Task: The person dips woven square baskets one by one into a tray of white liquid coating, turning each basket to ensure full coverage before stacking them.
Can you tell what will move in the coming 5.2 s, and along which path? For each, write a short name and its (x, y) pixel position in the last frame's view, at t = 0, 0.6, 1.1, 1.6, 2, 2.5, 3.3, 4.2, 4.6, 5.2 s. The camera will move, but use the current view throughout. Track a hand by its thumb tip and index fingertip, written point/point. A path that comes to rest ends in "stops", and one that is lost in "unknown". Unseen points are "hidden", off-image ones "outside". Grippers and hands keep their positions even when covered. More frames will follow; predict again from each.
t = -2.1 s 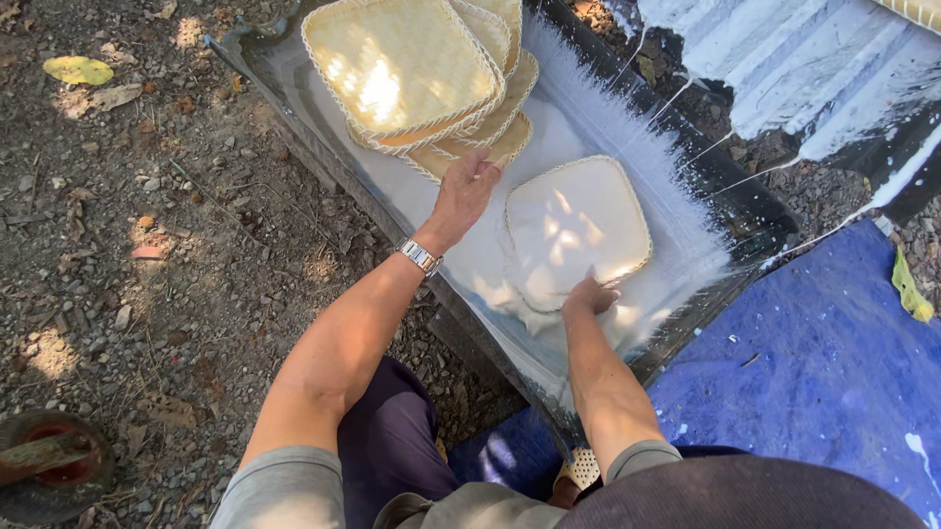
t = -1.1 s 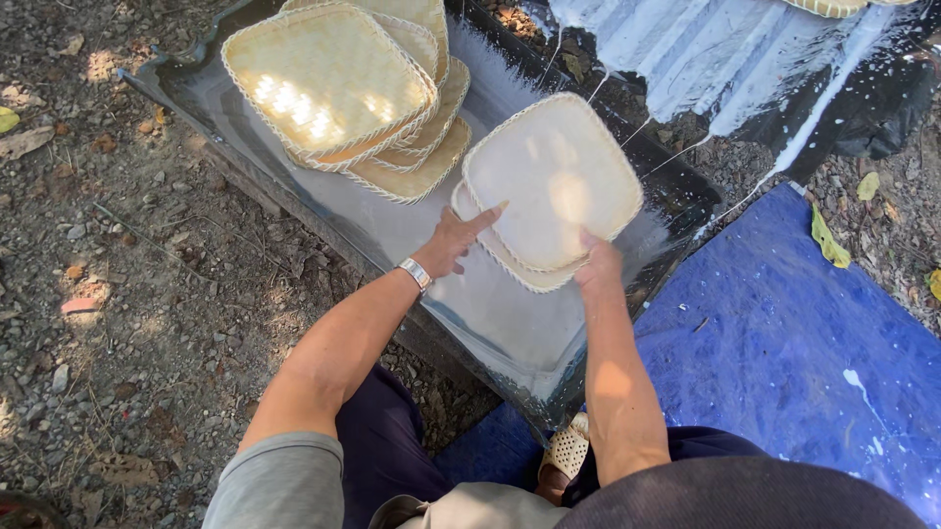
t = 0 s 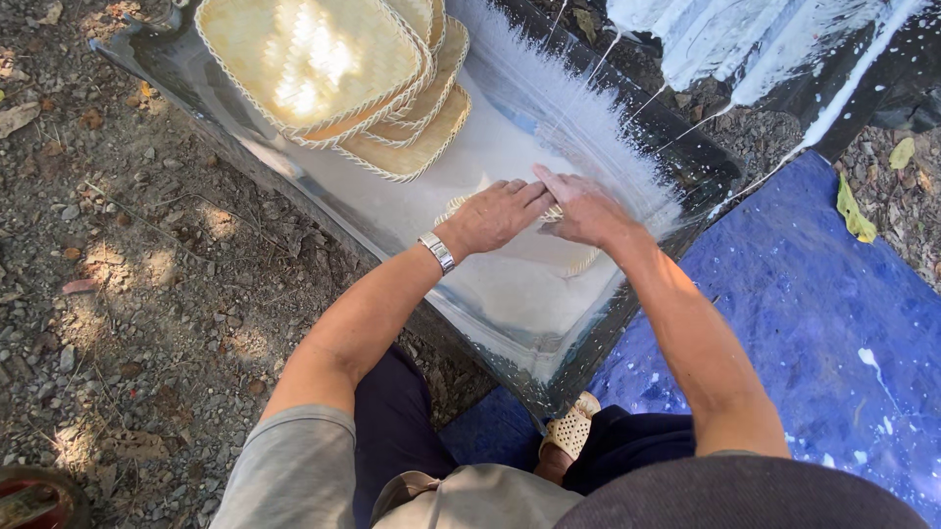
bunch of woven square baskets: (529, 228) (555, 217) (563, 217) (539, 191) (562, 186) (548, 210) (486, 192) (517, 179) (561, 204) hidden
left hand: (525, 218)/(552, 196) (464, 167)/(466, 130) (423, 155)/(417, 106) (449, 168)/(424, 128) (462, 188)/(486, 160) (433, 165)/(433, 175) (493, 162)/(492, 157) (467, 175)/(475, 147) (416, 155)/(422, 160) (421, 162)/(427, 164)
right hand: (552, 235)/(544, 170) (497, 196)/(492, 187) (473, 236)/(470, 228) (602, 165)/(611, 122) (641, 193)/(632, 170) (615, 223)/(619, 189) (535, 248)/(510, 194) (589, 206)/(582, 190) (614, 192)/(648, 131) outside

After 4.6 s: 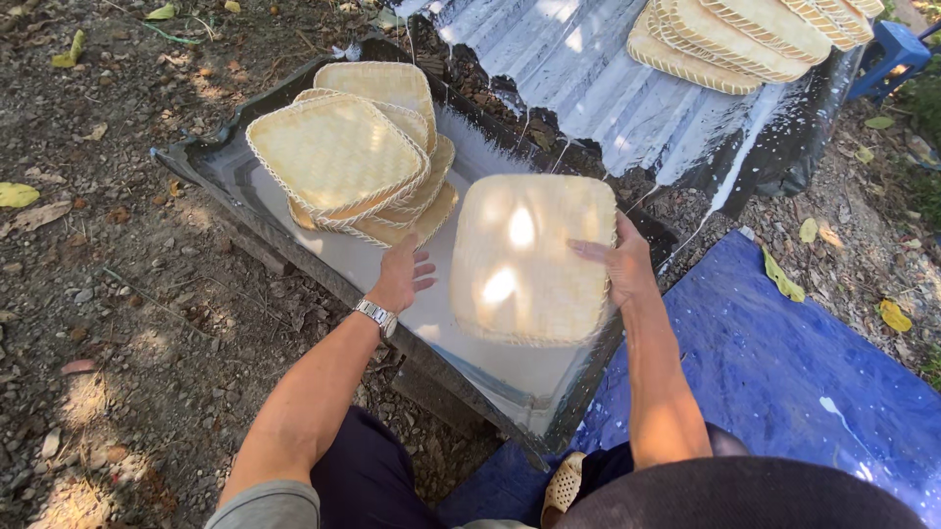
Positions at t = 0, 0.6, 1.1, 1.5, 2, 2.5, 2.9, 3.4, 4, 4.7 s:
bunch of woven square baskets: (335, 156) (335, 156) (335, 156) (310, 160) (295, 115) (312, 131) (320, 140) (440, 210) (530, 315) (519, 324)
left hand: (412, 234)/(414, 240) (416, 239)/(419, 243) (344, 206)/(347, 206) (293, 198)/(256, 209) (316, 191)/(297, 190) (309, 200)/(312, 202) (269, 200)/(263, 204) (346, 199)/(369, 207) (478, 292)/(483, 275) (459, 306)/(455, 307)
right hand: (573, 247)/(592, 205) (583, 9)/outside (449, 268)/(458, 259) (399, 179)/(406, 185) (371, 137)/(394, 108) (364, 162)/(395, 164) (386, 166)/(388, 150) (505, 253)/(493, 227) (554, 274)/(563, 279) (558, 295)/(557, 291)

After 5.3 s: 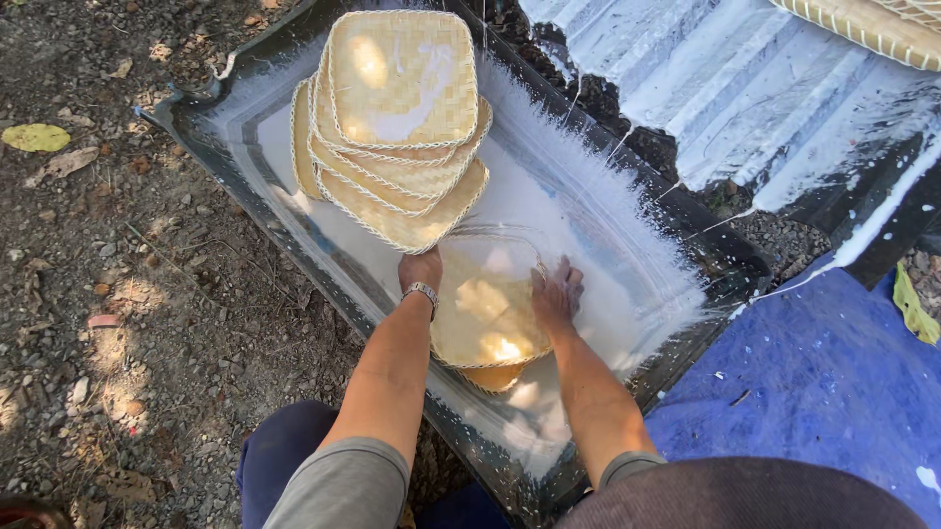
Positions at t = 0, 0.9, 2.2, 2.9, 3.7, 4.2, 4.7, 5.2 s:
bunch of woven square baskets: (490, 304) (519, 308) (526, 303) (553, 269) (533, 275) (542, 274) (532, 262) (533, 272)
left hand: (434, 250)/(424, 236) (463, 256)/(445, 251) (524, 257)/(512, 232) (520, 275)/(533, 227) (463, 245)/(456, 203) (483, 260)/(472, 235) (481, 269)/(471, 248) (487, 262)/(481, 242)
right hand: (532, 273)/(566, 256) (559, 275)/(555, 276) (542, 286)/(581, 209) (576, 282)/(606, 230) (555, 277)/(567, 222) (548, 311)/(574, 310) (548, 300)/(578, 307) (525, 308)/(539, 337)

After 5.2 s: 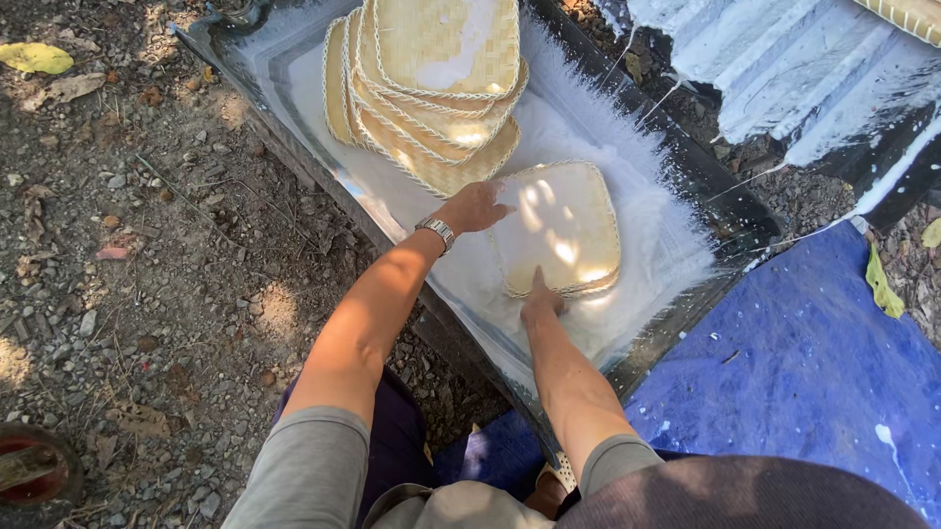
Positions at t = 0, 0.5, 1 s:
bunch of woven square baskets: (554, 229) (574, 213) (552, 223)
right hand: (542, 266)/(550, 296) (561, 265)/(590, 288) (549, 263)/(560, 266)

